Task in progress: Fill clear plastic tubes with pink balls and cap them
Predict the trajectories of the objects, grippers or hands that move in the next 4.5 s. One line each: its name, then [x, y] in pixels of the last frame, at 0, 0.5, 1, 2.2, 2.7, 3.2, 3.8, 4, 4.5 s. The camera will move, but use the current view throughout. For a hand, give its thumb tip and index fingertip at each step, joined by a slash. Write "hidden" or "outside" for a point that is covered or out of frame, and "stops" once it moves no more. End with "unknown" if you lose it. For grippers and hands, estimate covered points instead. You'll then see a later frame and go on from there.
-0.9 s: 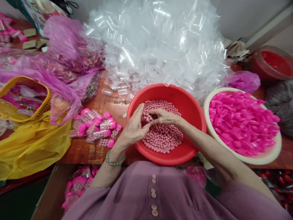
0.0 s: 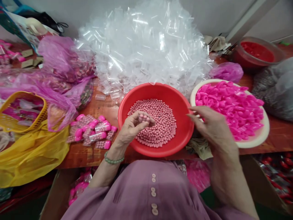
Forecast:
clear plastic tube: [144, 118] [149, 121] [144, 117] [142, 122] [141, 121] [140, 122] [138, 120] stops
pink plastic cap: hidden hidden [218, 114] [151, 116] [151, 110] [145, 117] [139, 114] [139, 114] [136, 114]
left hand: [148, 123]/[148, 119] [154, 124]/[156, 118] [151, 121]/[151, 117] [151, 125]/[153, 114] [148, 123]/[149, 120] [149, 124]/[149, 123] [148, 125]/[145, 124] [146, 123]/[142, 125] [141, 118]/[143, 121]
right hand: [189, 116]/[186, 110] [207, 121]/[207, 122] [217, 117]/[215, 115] [151, 117]/[149, 109] [151, 112]/[149, 106] [147, 118]/[144, 114] [139, 115]/[138, 110] [140, 115]/[139, 112] [136, 128]/[134, 109]

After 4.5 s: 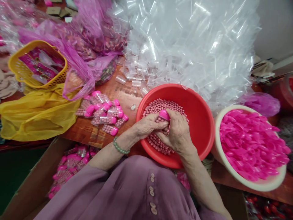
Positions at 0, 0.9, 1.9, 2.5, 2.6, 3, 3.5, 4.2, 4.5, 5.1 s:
clear plastic tube: [162, 121] [159, 127] [97, 104] hidden hidden hidden hidden hidden hidden hidden
pink plastic cap: [164, 115] [164, 118] [102, 100] hidden hidden hidden hidden hidden hidden hidden
clear plastic tube: hidden hidden hidden hidden [139, 87] [152, 100] [158, 118] [159, 110] [161, 112] [170, 120]
left hand: [175, 124]/[168, 126] [167, 111]/[166, 125] [109, 100]/[105, 95] [137, 90]/[137, 88] [139, 90]/[140, 88] [154, 101]/[154, 98] [160, 122]/[159, 120] [153, 117]/[156, 110] [152, 116]/[158, 103] [173, 127]/[175, 120]
right hand: [155, 129]/[164, 109] [154, 128]/[161, 110] [162, 123]/[164, 117] [164, 124]/[164, 122] [164, 124]/[164, 123] [165, 119]/[170, 106] [170, 116]/[171, 106] [162, 111]/[160, 112] unknown

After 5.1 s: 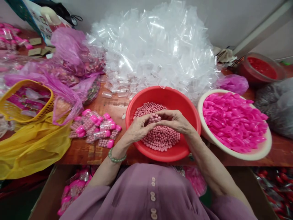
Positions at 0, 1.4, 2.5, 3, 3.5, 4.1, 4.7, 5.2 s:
clear plastic tube: [154, 119] [152, 120] [151, 119] [155, 124] [155, 124] [152, 122] [148, 120] [145, 120]
pink plastic cap: hidden hidden hidden hidden hidden [227, 125] [159, 127] [164, 129]
left hand: [158, 123]/[160, 117] [159, 127]/[156, 126] [159, 127]/[156, 120] [163, 134]/[160, 125] [163, 131]/[162, 124] [161, 127]/[158, 122] [159, 125]/[150, 122] [158, 123]/[150, 120]
right hand: [156, 124]/[152, 115] [153, 123]/[155, 119] [186, 117]/[187, 112] unknown

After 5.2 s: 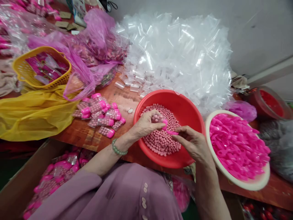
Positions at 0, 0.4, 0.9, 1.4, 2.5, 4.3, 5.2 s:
clear plastic tube: [157, 119] [157, 118] [161, 121] [161, 122] hidden [155, 123] [121, 107]
pink plastic cap: [172, 133] [166, 121] [172, 118] [171, 118] [163, 116] [158, 117] hidden
left hand: [169, 124]/[160, 120] [169, 123]/[160, 119] [169, 129]/[163, 125] [167, 130]/[164, 126] unknown
right hand: [171, 134]/[173, 132] [166, 124]/[166, 120] [173, 120]/[171, 113] [173, 121]/[169, 113] [165, 119]/[164, 112] [152, 126]/[157, 110] [156, 126]/[156, 126]

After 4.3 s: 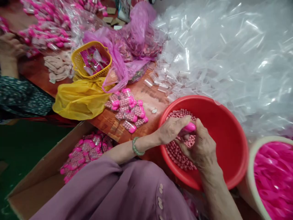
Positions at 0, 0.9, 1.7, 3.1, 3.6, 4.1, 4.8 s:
clear plastic tube: [185, 134] [146, 105] stops
clear plastic tube: hidden [153, 78] [185, 129] [189, 125] [194, 123] [190, 124] [187, 127]
right hand: [179, 134]/[192, 119] [180, 134]/[180, 134] [181, 137]/[180, 132] [185, 136]/[182, 127] [200, 134]/[199, 132] [196, 135]/[197, 124] [187, 134]/[188, 127]

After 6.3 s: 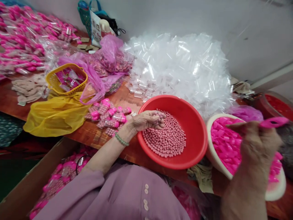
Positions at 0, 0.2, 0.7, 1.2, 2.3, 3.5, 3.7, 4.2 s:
pink plastic cap: [273, 123] [185, 110] [168, 119] [166, 124] [168, 123] [167, 121] [166, 122] [162, 121]
left hand: [161, 118]/[165, 117] [161, 118]/[164, 118] [161, 119]/[161, 121] [166, 125]/[161, 126] [165, 125]/[161, 124] [165, 115]/[163, 119] [165, 118]/[163, 117] [162, 118]/[163, 115]
right hand: [240, 121]/[234, 127] [181, 115]/[180, 114] [162, 121]/[164, 117] [163, 126]/[165, 125] [163, 123]/[163, 121] [166, 121]/[166, 120] [164, 123]/[163, 119] [155, 128]/[161, 119]

